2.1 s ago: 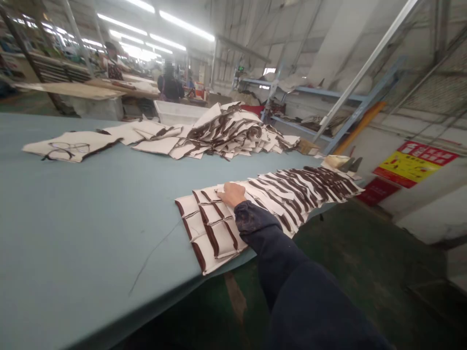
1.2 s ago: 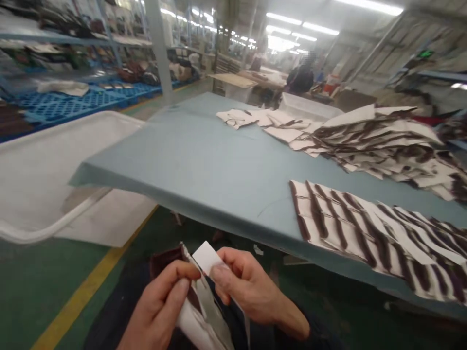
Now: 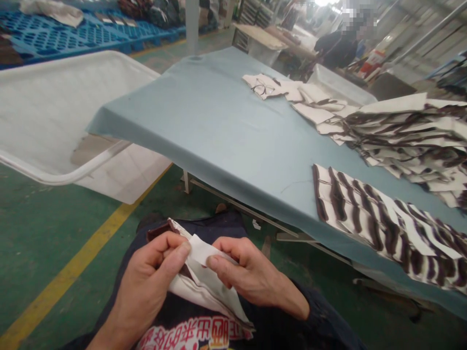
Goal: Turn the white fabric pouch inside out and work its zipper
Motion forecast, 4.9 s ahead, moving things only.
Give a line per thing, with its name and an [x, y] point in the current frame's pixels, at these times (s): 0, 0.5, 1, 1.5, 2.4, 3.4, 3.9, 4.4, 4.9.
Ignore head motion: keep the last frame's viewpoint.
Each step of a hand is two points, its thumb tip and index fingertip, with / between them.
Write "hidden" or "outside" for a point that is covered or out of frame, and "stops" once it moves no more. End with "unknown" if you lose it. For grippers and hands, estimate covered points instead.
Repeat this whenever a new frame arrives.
white fabric pouch with brown lining: [191, 277] [208, 272] [201, 265] [200, 263] [203, 256] [204, 255] [201, 249] [197, 245] [196, 240]
white fabric strip: [204, 252] [215, 249] [212, 249] [222, 245] [218, 256] [215, 254] [206, 251] [201, 250] [197, 252]
left hand: [195, 246]/[182, 263] [210, 240]/[200, 259] [199, 253]/[192, 247] [203, 262]/[199, 280] [207, 256]/[210, 276] [210, 257]/[208, 272] [206, 253]/[203, 269] [210, 250]/[201, 261] [205, 245]/[198, 260]
right hand: [200, 264]/[215, 275] [208, 256]/[210, 249] [207, 241]/[211, 248] [217, 237]/[219, 245] [212, 250]/[217, 256] [207, 251]/[216, 253] [204, 248]/[207, 250] [202, 241]/[203, 243] [199, 240]/[201, 241]

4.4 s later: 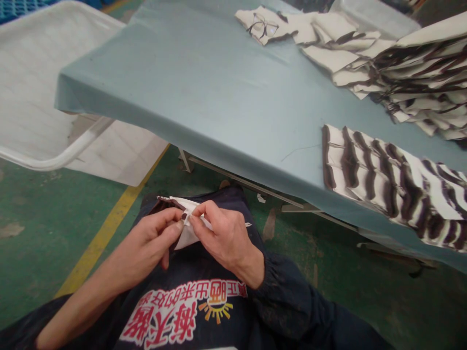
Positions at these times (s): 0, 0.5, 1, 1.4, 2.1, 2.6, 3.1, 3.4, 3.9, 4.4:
white fabric pouch with brown lining: [182, 222] [182, 216] [181, 215] [181, 216] [179, 217] [179, 215] [179, 214] [181, 212] stops
white fabric strip: [190, 226] [187, 228] [186, 229] [188, 231] [190, 232] [193, 230] [195, 226] [192, 233] [198, 252] [200, 255]
right hand: [189, 218]/[192, 219] [188, 217]/[191, 217] [188, 217]/[190, 217] [189, 214]/[191, 215] [189, 216]/[187, 223] [190, 221]/[188, 221] [190, 221]/[189, 220] [191, 233]/[190, 220] [190, 230]/[193, 234] [192, 228]/[193, 231]

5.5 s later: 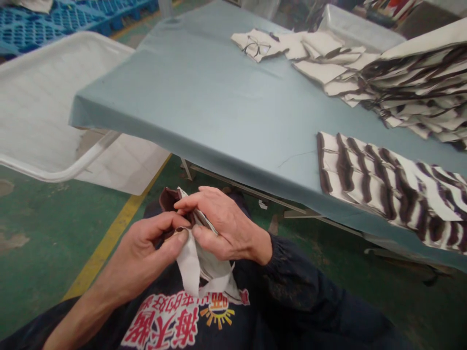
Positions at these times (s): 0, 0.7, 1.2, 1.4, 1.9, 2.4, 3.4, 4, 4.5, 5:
white fabric pouch with brown lining: [204, 251] [195, 258] [195, 247] [199, 241] [206, 239] [204, 238] [186, 241] [187, 253] [195, 262] [212, 244]
white fabric strip: [190, 270] [177, 282] [189, 278] [189, 273] [194, 270] [199, 282] [191, 325] [188, 304] [182, 314] [133, 231]
left hand: [188, 229]/[187, 244] [172, 235]/[175, 253] [177, 235]/[182, 241] [179, 236]/[187, 233] [176, 230]/[198, 238] [187, 232]/[176, 259] [177, 279]/[148, 300] [176, 241]/[156, 281] [162, 268]/[152, 295] [133, 170]/[129, 191]
right hand: [192, 232]/[175, 218] [181, 236]/[170, 224] [186, 243]/[197, 242] [191, 239]/[198, 239] [182, 240]/[208, 237] [194, 243]/[204, 251] [178, 279]/[191, 280] [183, 262]/[197, 258] [202, 254]/[214, 228] [202, 188]/[243, 197]

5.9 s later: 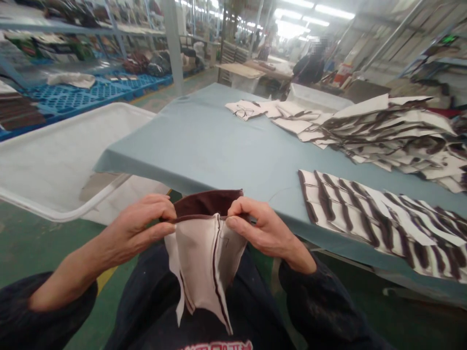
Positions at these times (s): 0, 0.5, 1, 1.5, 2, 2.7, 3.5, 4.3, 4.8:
white fabric pouch with brown lining: [206, 251] [209, 272] [202, 270] [198, 276] [198, 279] [208, 279] [209, 279] [199, 278] [190, 280]
left hand: [173, 220]/[168, 230] [207, 247]/[198, 254] [198, 242]/[193, 256] [195, 248]/[192, 264] [195, 246]/[193, 263] [199, 249]/[196, 263] [207, 250]/[194, 259] [198, 241]/[198, 255] [191, 245]/[188, 264]
right hand: [224, 219]/[233, 227] [208, 244]/[219, 249] [199, 254]/[211, 249] [189, 264]/[210, 257] [200, 251]/[208, 255] [209, 244]/[210, 251] [206, 249]/[213, 254] [206, 255]/[213, 255] [191, 255]/[205, 251]

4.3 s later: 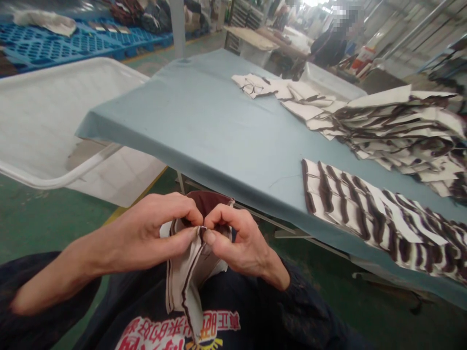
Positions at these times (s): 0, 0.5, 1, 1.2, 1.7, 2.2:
white fabric pouch with brown lining: [193, 261] [183, 262] [178, 262] [179, 261] [177, 260] [174, 264]
left hand: [194, 222]/[193, 237] [186, 225]/[181, 245] [184, 237]/[169, 253] [182, 232]/[170, 247] [191, 237]/[175, 248] [180, 248]/[164, 263]
right hand: [202, 237]/[210, 237] [186, 236]/[201, 233] [180, 247]/[194, 244] [191, 233]/[190, 234] [200, 225]/[197, 242] [187, 241]/[185, 243]

